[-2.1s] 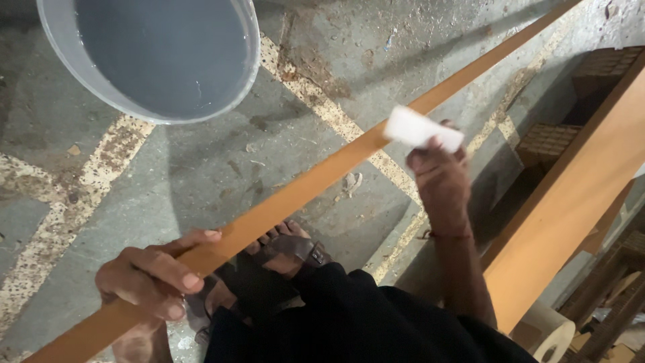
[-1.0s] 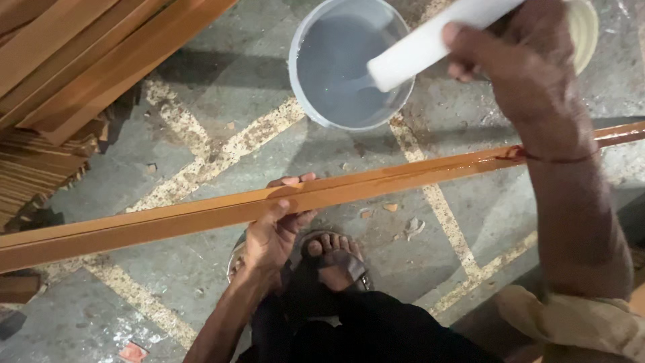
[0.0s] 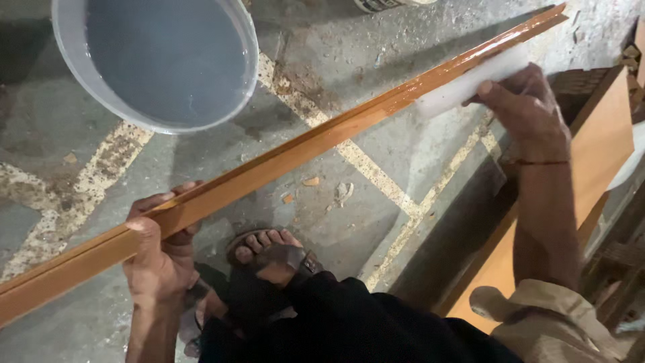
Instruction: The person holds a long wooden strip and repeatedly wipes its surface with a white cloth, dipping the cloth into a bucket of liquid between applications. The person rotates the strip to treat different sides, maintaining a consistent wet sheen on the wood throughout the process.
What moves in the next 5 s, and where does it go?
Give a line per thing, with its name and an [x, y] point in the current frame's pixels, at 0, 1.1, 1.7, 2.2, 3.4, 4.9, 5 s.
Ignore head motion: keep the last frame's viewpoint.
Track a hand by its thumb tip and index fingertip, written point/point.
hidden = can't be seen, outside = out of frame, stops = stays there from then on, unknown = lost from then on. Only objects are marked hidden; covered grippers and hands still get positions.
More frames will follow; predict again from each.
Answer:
long orange-brown wooden strip: [272, 164] [271, 177] [272, 179] [276, 179] [231, 198] [239, 190] [223, 196]
white sponge-like wiping cloth: [470, 84] [420, 96] [439, 108] [454, 84] [336, 132] [313, 138] [267, 160]
left hand: [142, 227]/[162, 203] [149, 238]/[172, 214] [159, 229]/[182, 209] [164, 232]/[187, 209] [154, 226]/[182, 208] [153, 222]/[179, 203] [149, 226]/[176, 206]
right hand: [479, 86]/[471, 86] [419, 94]/[424, 88] [444, 97]/[450, 92] [446, 84]/[451, 85] [320, 143]/[325, 150] [301, 158]/[302, 149] [269, 182]/[271, 171]

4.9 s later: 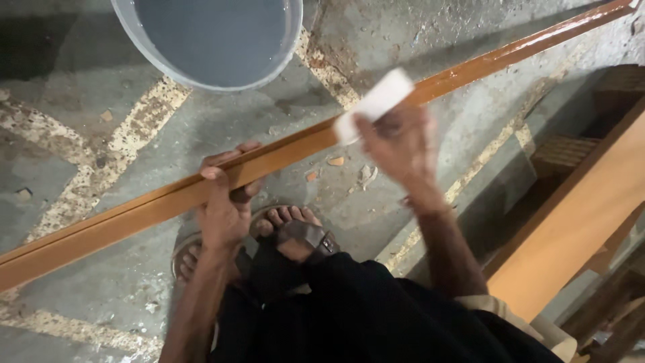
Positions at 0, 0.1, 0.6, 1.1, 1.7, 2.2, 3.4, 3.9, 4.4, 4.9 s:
long orange-brown wooden strip: [292, 148] [275, 153] [332, 124] [328, 142] [275, 170] [280, 161] [312, 145] stops
white sponge-like wiping cloth: [374, 105] [322, 122] [612, 126] [567, 83] outside outside [471, 100] [394, 132] [516, 86] [489, 85]
left hand: [210, 167]/[234, 153] [205, 171]/[229, 156] [143, 173]/[173, 155] [207, 187]/[233, 170] [212, 193]/[232, 181] [210, 181]/[238, 169] [202, 181]/[226, 169] [204, 183]/[229, 171] stops
right hand: [359, 124]/[360, 116] [322, 145]/[324, 134] [595, 119]/[593, 120] [555, 91]/[556, 78] outside outside [468, 96]/[485, 100] [391, 139]/[411, 128] [505, 96]/[534, 84] [476, 89]/[487, 75]

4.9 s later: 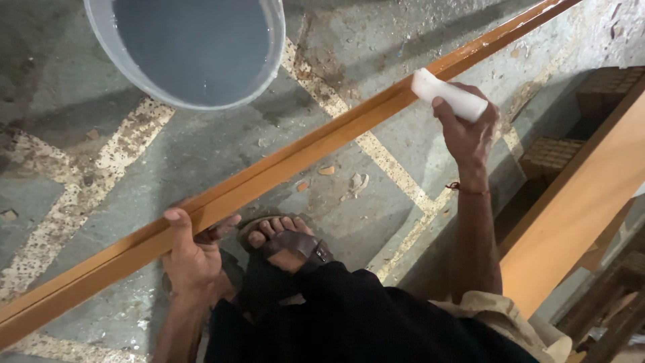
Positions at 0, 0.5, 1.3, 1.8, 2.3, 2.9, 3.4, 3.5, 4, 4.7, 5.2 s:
long orange-brown wooden strip: [280, 165] [280, 167] [265, 177] [279, 168] [266, 183] [272, 176] [235, 183] [235, 180] [239, 177] [285, 154] [284, 161]
white sponge-like wiping cloth: [448, 96] [418, 115] [361, 151] [292, 192] [363, 157] [421, 120] [355, 62] outside outside [458, 46] [436, 92]
left hand: [169, 212]/[199, 199] [174, 211]/[196, 200] [175, 212]/[203, 200] [180, 213]/[206, 200] [180, 209]/[211, 195] [184, 212]/[208, 198] [169, 218]/[183, 202] [174, 216]/[183, 205] [197, 202]/[189, 196] [217, 190]/[218, 178] [214, 196]/[212, 186]
right hand: [437, 100]/[446, 87] [407, 117]/[415, 106] [349, 155]/[358, 141] [288, 200]/[285, 183] [350, 164]/[357, 146] [404, 124]/[426, 106] [340, 80]/[353, 60] [297, 31]/outside outside [473, 38]/[457, 29] [441, 85]/[454, 75]

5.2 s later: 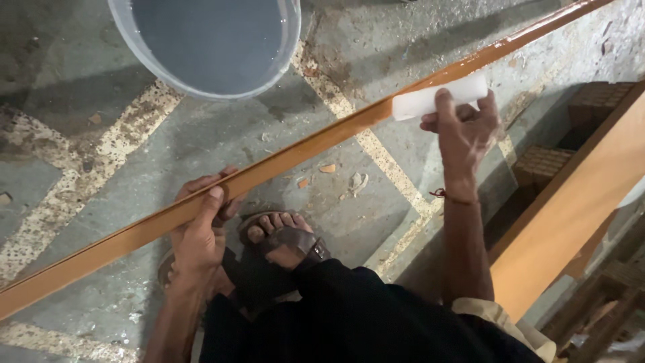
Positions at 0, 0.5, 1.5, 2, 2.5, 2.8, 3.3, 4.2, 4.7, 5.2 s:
long orange-brown wooden strip: [287, 159] [287, 159] [288, 160] [289, 160] [289, 161] [289, 163] [268, 172] [255, 181] [255, 181] [241, 189]
white sponge-like wiping cloth: [438, 98] [412, 100] [452, 96] [443, 84] [431, 90] [402, 105] [342, 130] [391, 121] [287, 154] [314, 146]
left hand: [215, 191]/[214, 182] [217, 191]/[216, 181] [217, 192]/[218, 182] [220, 193]/[221, 183] [221, 193]/[223, 183] [221, 192]/[224, 183] [225, 190]/[227, 180] [147, 230]/[194, 204] [195, 197]/[233, 197] [153, 231]/[182, 211]
right hand: [444, 91]/[457, 82] [400, 91]/[409, 94] [445, 99]/[459, 77] [434, 94]/[449, 93] [417, 96]/[427, 105] [388, 109]/[397, 118] [330, 137]/[339, 134] [372, 125]/[374, 131] [288, 164]/[290, 157] [302, 157]/[304, 152]

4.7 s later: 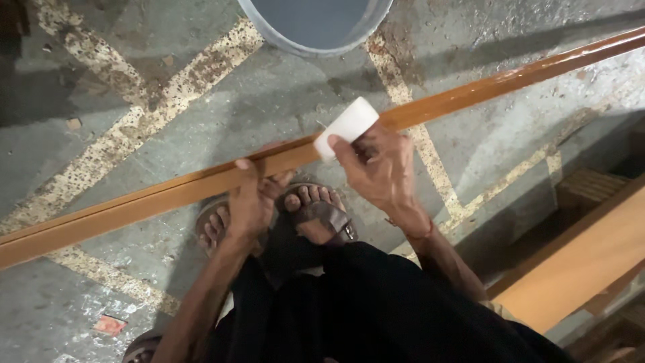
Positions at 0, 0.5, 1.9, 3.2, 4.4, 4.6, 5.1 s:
long orange-brown wooden strip: [300, 152] [287, 157] [289, 152] [291, 125] [338, 120] stops
white sponge-like wiping cloth: [346, 128] [373, 124] outside outside [510, 103] [487, 104] [504, 114]
left hand: [242, 157]/[275, 164] [200, 181]/[227, 168] [218, 173]/[240, 161] [198, 141]/[233, 133] [189, 145]/[210, 139] [192, 146]/[210, 140] [187, 148]/[203, 142]
right hand: [345, 137]/[347, 131] [359, 134]/[361, 129] outside outside [504, 102]/[523, 93] [475, 101]/[488, 93] [488, 118]/[511, 102]

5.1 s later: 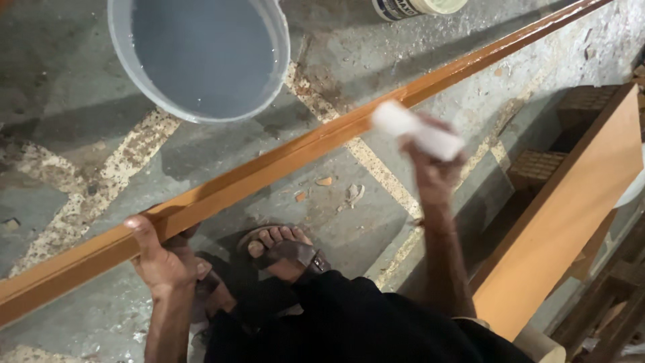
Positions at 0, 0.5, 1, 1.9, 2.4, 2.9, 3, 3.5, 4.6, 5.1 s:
long orange-brown wooden strip: [274, 164] [278, 164] [278, 164] [263, 174] [247, 181] [259, 176] [256, 173] [260, 177] [280, 169] [259, 178]
white sponge-like wiping cloth: [417, 130] [447, 101] [437, 105] [382, 133] [339, 153] [264, 197] [259, 198] [394, 126] [382, 135] [385, 134]
left hand: [131, 224]/[150, 212] [132, 222]/[158, 207] [133, 220]/[151, 211] [137, 225]/[157, 217] [143, 224]/[165, 215] [147, 224]/[169, 216] [146, 224]/[167, 216] [141, 223]/[161, 215] [148, 223]/[170, 213] [160, 217]/[184, 207]
right hand: [404, 136]/[421, 118] [438, 106]/[451, 90] [429, 109]/[435, 95] [372, 136]/[377, 121] [328, 160]/[332, 143] [261, 205]/[257, 187] [268, 204]/[265, 184] [387, 121]/[392, 114] [384, 132]/[386, 125] [388, 127]/[392, 116]

